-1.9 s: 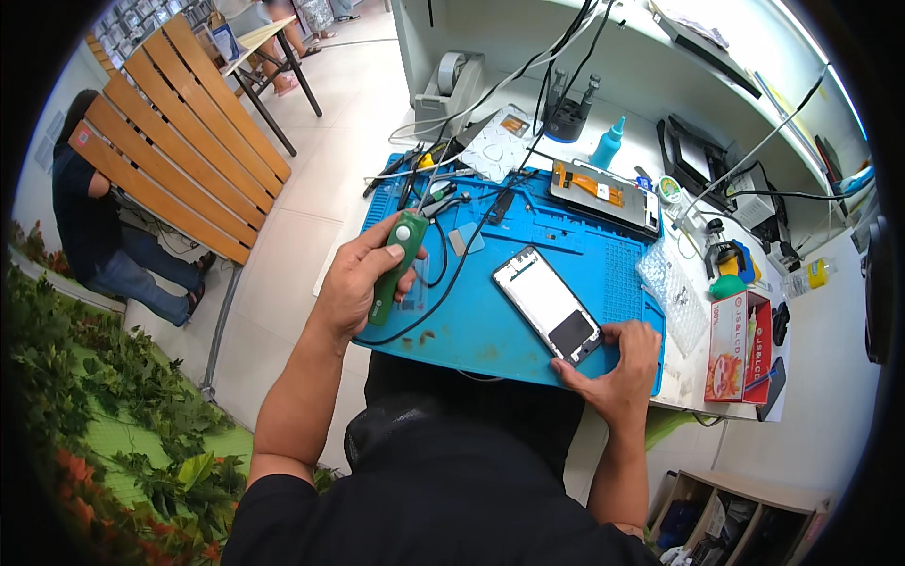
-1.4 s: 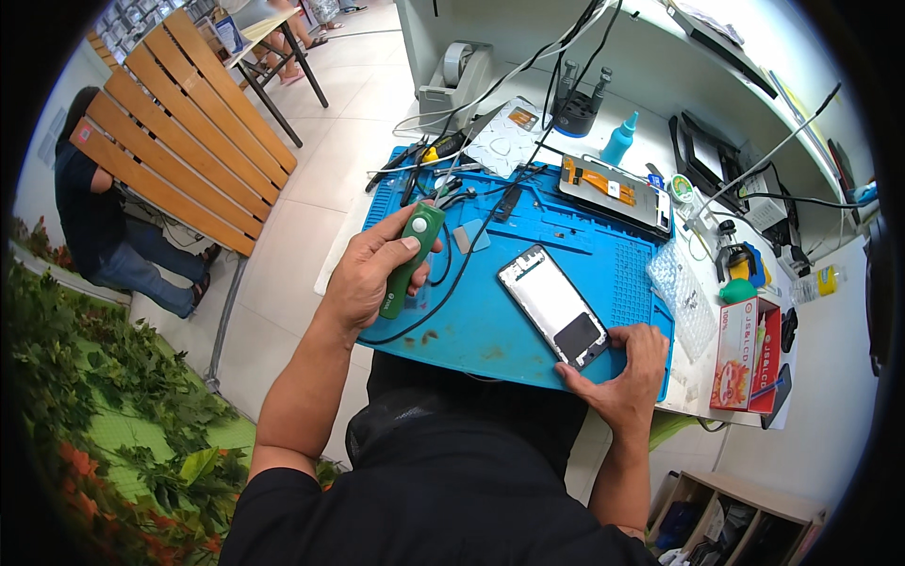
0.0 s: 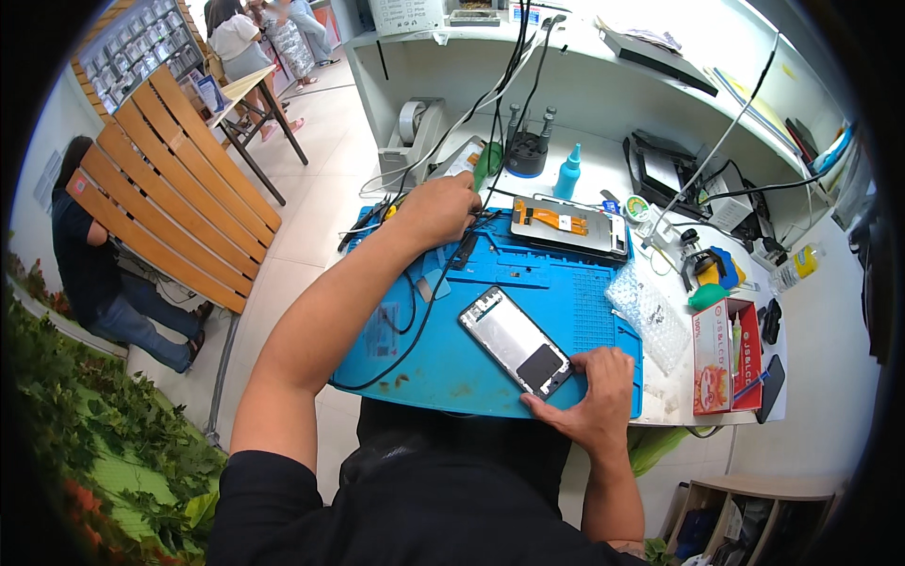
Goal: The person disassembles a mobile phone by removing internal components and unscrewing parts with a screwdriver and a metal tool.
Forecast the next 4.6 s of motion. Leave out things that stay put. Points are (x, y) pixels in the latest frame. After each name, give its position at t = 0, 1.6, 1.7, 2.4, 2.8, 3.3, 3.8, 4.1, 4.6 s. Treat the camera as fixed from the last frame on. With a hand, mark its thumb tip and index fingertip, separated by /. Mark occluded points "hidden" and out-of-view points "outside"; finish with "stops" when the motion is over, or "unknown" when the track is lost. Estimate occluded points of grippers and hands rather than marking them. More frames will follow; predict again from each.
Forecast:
opened phone body: (515, 342) (496, 354) (497, 354) (496, 354) (498, 354) (501, 354) (494, 350) stops
left hand: (470, 219)/(471, 212) (478, 303)/(487, 290) (478, 302)/(486, 291) (481, 304)/(484, 296) (483, 307)/(487, 299) (487, 334)/(495, 324) (494, 387)/(509, 371) (496, 415)/(518, 398) (484, 407)/(513, 399)
right hand: (529, 395)/(577, 372) (487, 416)/(544, 390) (486, 417)/(542, 389) (484, 417)/(538, 386) stops

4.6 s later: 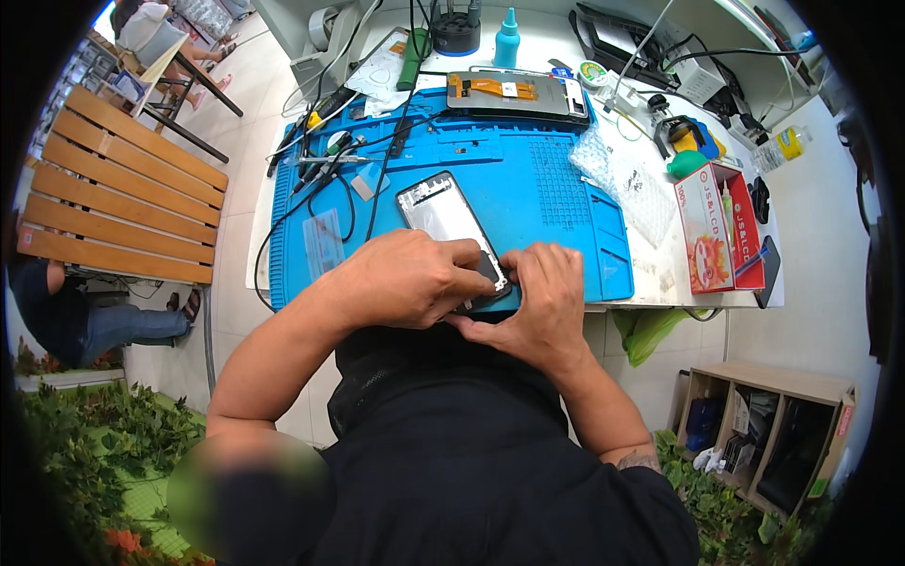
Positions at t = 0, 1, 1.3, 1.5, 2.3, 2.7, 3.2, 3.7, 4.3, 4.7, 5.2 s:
slim metal craft knife: hidden hidden hidden hidden hidden hidden hidden (407, 228) (468, 229) (475, 233) (475, 236)
left hand: (454, 306)/(484, 291) (425, 193)/(429, 184) (430, 199)/(435, 188) (434, 217)/(443, 203) (469, 310)/(490, 287) (450, 292)/(483, 289) (437, 230)/(447, 203) (447, 239)/(465, 216) (498, 266)/(501, 256) stops
right hand: (464, 314)/(507, 269) (459, 314)/(510, 272) (458, 313)/(510, 276) (457, 314)/(508, 271) (464, 314)/(506, 268) (462, 314)/(505, 269) (469, 312)/(509, 260) (471, 312)/(524, 270) (468, 314)/(528, 277) stops

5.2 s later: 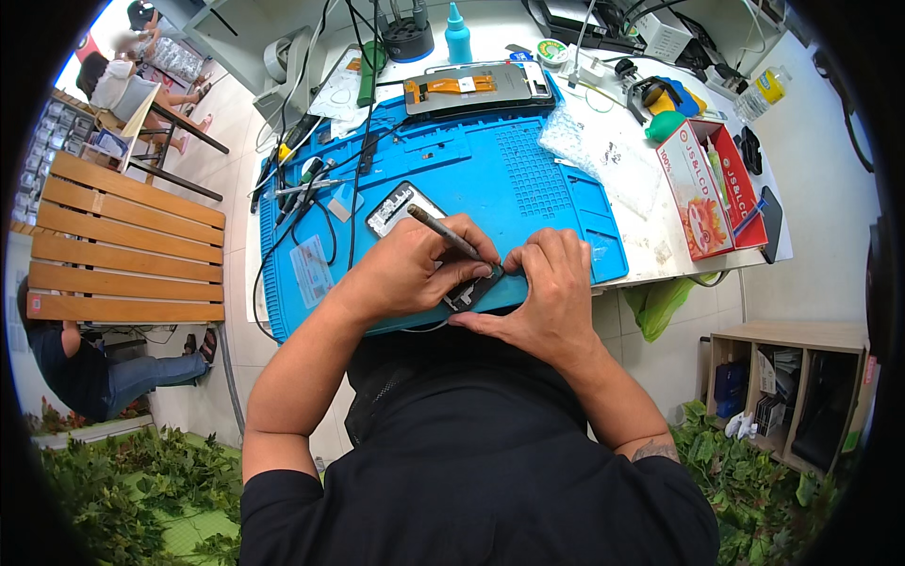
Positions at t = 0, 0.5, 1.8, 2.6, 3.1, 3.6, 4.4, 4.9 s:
opened phone body: (433, 248) (420, 230) (445, 257) (432, 244) stops
slim metal craft knife: (454, 239) (491, 248) (431, 191) (376, 149) (366, 176) (340, 202) (336, 222) (366, 250)
left hand: (485, 271)/(489, 258) (491, 274)/(506, 265) (464, 229)/(455, 215) (398, 174)/(392, 166) (392, 183)/(374, 182) (366, 209)/(346, 209) (363, 226)/(344, 229) (398, 246)/(373, 253)
right hand: (462, 316)/(515, 272) (462, 318)/(516, 272) (467, 314)/(510, 266) (467, 311)/(513, 264) (469, 311)/(513, 264) (470, 310)/(514, 260) (469, 305)/(504, 258) (465, 306)/(503, 258)

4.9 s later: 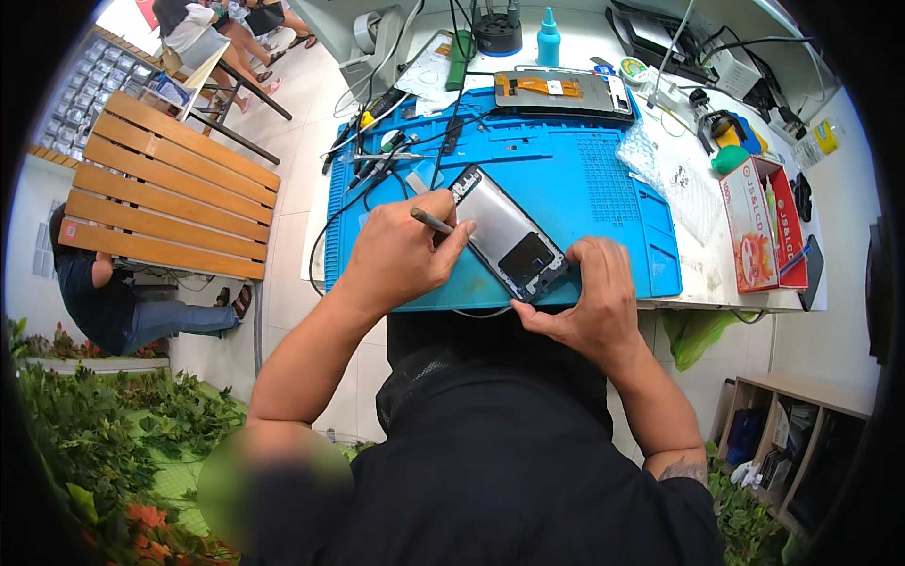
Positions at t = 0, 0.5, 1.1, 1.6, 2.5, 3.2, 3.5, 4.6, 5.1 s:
opened phone body: (505, 235) (501, 235) (500, 231) (496, 232) (487, 231) (498, 240) (511, 229) (520, 232) (501, 246)
slim metal craft knife: (440, 226) (489, 284) (510, 307) (510, 275) (492, 235) (393, 260) (433, 260) (485, 164) (446, 187)
left hand: (472, 228)/(446, 231) (512, 278)/(486, 281) (532, 301)/(504, 301) (535, 303)/(514, 295) (537, 268)/(515, 263) (432, 228)/(427, 226) (481, 245)/(443, 230) (481, 190)/(496, 146) (442, 194)/(443, 176)
right hand: (525, 298)/(570, 257) (522, 299)/(569, 258) (521, 302)/(570, 258) (518, 312)/(568, 254) (522, 301)/(562, 254) (526, 299)/(560, 245) (514, 292)/(566, 242) (545, 285)/(587, 235) (503, 316)/(564, 278)

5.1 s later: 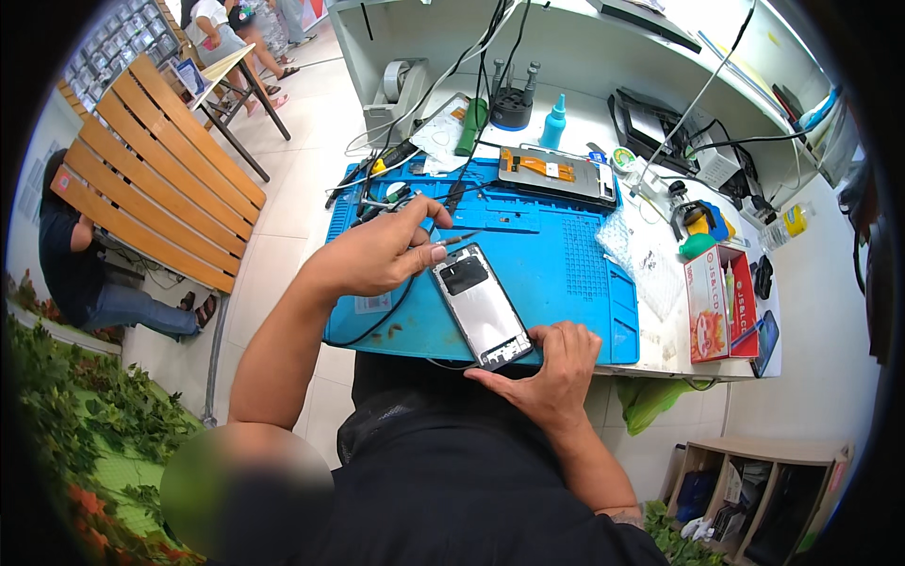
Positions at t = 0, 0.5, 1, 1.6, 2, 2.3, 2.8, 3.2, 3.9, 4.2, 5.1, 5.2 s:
slim metal craft knife: (441, 246) (450, 234) (460, 231) (456, 224) (456, 222) (454, 220) (456, 221) (455, 220) (457, 219) (456, 220) (389, 213) (389, 213)
left hand: (438, 252)/(439, 236) (461, 250)/(463, 234) (468, 254)/(467, 240) (466, 252)/(459, 244) (466, 253)/(458, 245) (464, 251)/(461, 242) (466, 255)/(465, 243) (465, 256)/(464, 244) (468, 257)/(464, 245) (467, 257)/(465, 245) (455, 260)/(460, 248) (459, 260)/(463, 250)
right hand: (474, 370)/(534, 341) (477, 372)/(534, 340) (476, 372)/(534, 341) (487, 247)/(486, 239) (483, 252)/(483, 242) (479, 251)/(479, 243) (482, 252)/(480, 245) (481, 253)/(482, 246) (481, 252)/(479, 244) (482, 252)/(481, 244) (479, 383)/(532, 327) (476, 379)/(530, 330)

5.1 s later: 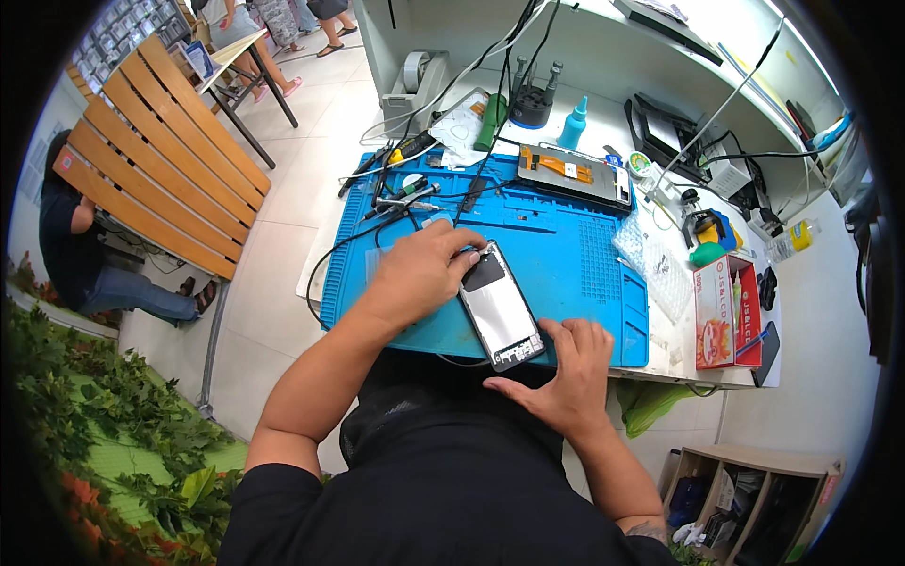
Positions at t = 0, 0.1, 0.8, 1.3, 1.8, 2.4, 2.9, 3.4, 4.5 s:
left hand: (471, 256)/(477, 244) (475, 255)/(479, 245) (478, 259)/(480, 251) (483, 277)/(488, 268) (488, 290)/(494, 280) (479, 269)/(483, 260) (490, 292)/(494, 281) (504, 340)/(515, 328) (477, 356)/(504, 354)

